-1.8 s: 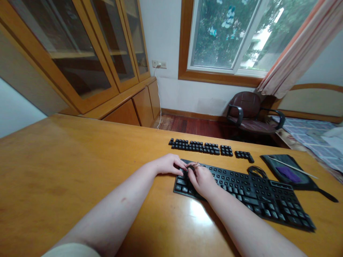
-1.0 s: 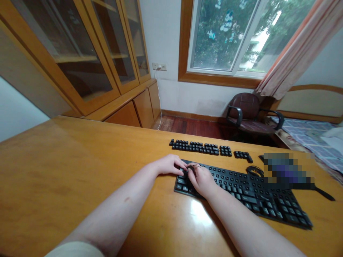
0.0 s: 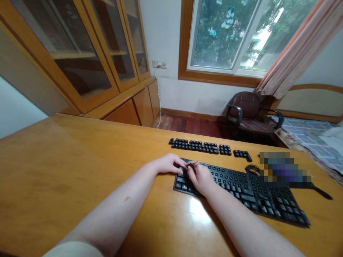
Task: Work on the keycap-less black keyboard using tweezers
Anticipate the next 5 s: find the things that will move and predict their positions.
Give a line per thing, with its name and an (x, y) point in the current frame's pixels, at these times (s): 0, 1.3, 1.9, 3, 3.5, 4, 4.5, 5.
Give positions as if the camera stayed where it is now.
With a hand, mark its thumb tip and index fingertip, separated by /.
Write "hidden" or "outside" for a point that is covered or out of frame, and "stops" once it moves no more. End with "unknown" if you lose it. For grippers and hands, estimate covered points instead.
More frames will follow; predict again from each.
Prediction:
tweezer-like keycap puller: (191, 166) (184, 164) (186, 162) (188, 166) (187, 162) (187, 162) (189, 162) (194, 158)
left hand: (182, 175)/(188, 169) (182, 172)/(182, 171) (185, 176)/(183, 163) (183, 171)/(185, 170) (183, 172)/(183, 165) (184, 172)/(184, 168) (184, 171)/(185, 167) (185, 170)/(186, 162)
right hand: (190, 167)/(186, 166) (184, 169)/(180, 169) (186, 165)/(184, 164) (187, 168)/(182, 169) (186, 164)/(184, 164) (186, 165)/(186, 166) (188, 164)/(189, 166) (192, 161)/(192, 161)

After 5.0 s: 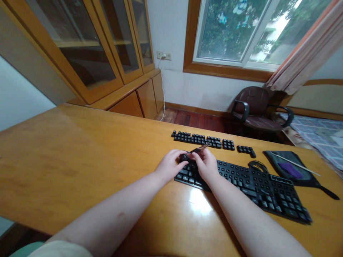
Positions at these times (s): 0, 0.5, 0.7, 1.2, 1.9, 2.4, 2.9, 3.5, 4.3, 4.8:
tweezer-like keycap puller: (196, 151) (198, 151) (198, 151) (199, 151) (197, 153) (195, 157) (197, 156) (193, 163) stops
left hand: (187, 162)/(187, 154) (185, 157)/(187, 151) (186, 160)/(186, 151) (186, 159)/(182, 150) (187, 162)/(184, 155) (187, 165)/(187, 147) (186, 163)/(184, 151) (186, 166)/(182, 159) (184, 164)/(178, 158) (184, 163)/(184, 152)
right hand: (194, 153)/(194, 154) (195, 153)/(194, 153) (195, 153)/(195, 153) (195, 153)/(195, 153) (194, 155)/(191, 155) (193, 158)/(188, 158) (193, 158)/(191, 157) (191, 165)/(189, 162) (194, 165)/(190, 164) (195, 164)/(190, 162)

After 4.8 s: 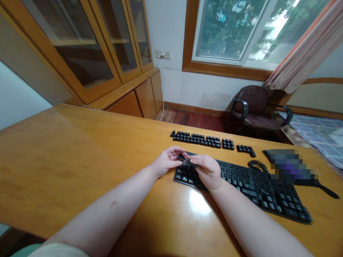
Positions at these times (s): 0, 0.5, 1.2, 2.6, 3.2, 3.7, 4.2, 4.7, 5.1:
tweezer-like keycap puller: (195, 165) (195, 163) (201, 157) (198, 157) (195, 154) (190, 154) (187, 155) stops
black keycap: (181, 158) (180, 161) (174, 149) (168, 137) stops
left hand: (183, 164)/(183, 152) (182, 168)/(187, 147) (179, 152)/(177, 146) (168, 139)/(169, 138) (171, 136)/(172, 135) (172, 133)/(173, 132) (177, 162)/(183, 159) (178, 159)/(182, 162) (177, 155)/(182, 155)
right hand: (195, 165)/(189, 163) (193, 163)/(191, 162) (196, 158)/(196, 155) (193, 158)/(192, 156) (193, 156)/(191, 157) (188, 155)/(189, 158) (184, 159)/(184, 160) stops

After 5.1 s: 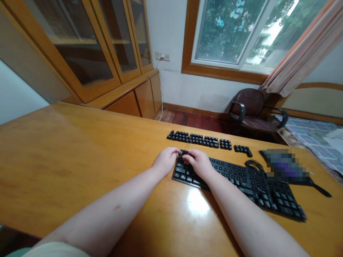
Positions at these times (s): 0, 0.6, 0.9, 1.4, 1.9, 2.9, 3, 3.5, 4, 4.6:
left hand: (175, 154)/(181, 154) (175, 154)/(181, 154) (175, 155)/(181, 154) (176, 154)/(181, 155) (175, 155)/(181, 156) (177, 156)/(180, 161) (177, 156)/(179, 162) (177, 156)/(180, 161) (177, 156)/(180, 160) (178, 160)/(182, 163)
right hand: (183, 156)/(183, 160) (187, 153)/(187, 158) (188, 152)/(189, 159) (182, 158)/(182, 161) (181, 159)/(181, 162) stops

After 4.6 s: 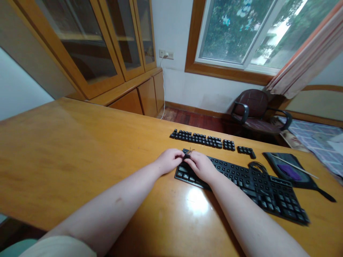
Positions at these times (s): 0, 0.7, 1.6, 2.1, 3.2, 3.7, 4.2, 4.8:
tweezer-like keycap puller: (188, 156) (190, 154) (189, 156) (194, 151) (202, 149) (201, 149) (199, 149) (198, 151)
black keycap: hidden hidden hidden (186, 160) (172, 139) stops
left hand: (181, 159)/(185, 162) (176, 155)/(182, 157) (187, 167)/(185, 164) (188, 164)/(186, 164) (173, 142)/(173, 138) (174, 142)/(174, 141) (172, 140)/(174, 136) (174, 140)/(173, 137)
right hand: (185, 160)/(184, 162) (188, 157)/(187, 155) (186, 159)/(186, 162) (192, 153)/(191, 157) (199, 150)/(196, 153) (198, 151)/(195, 154) stops

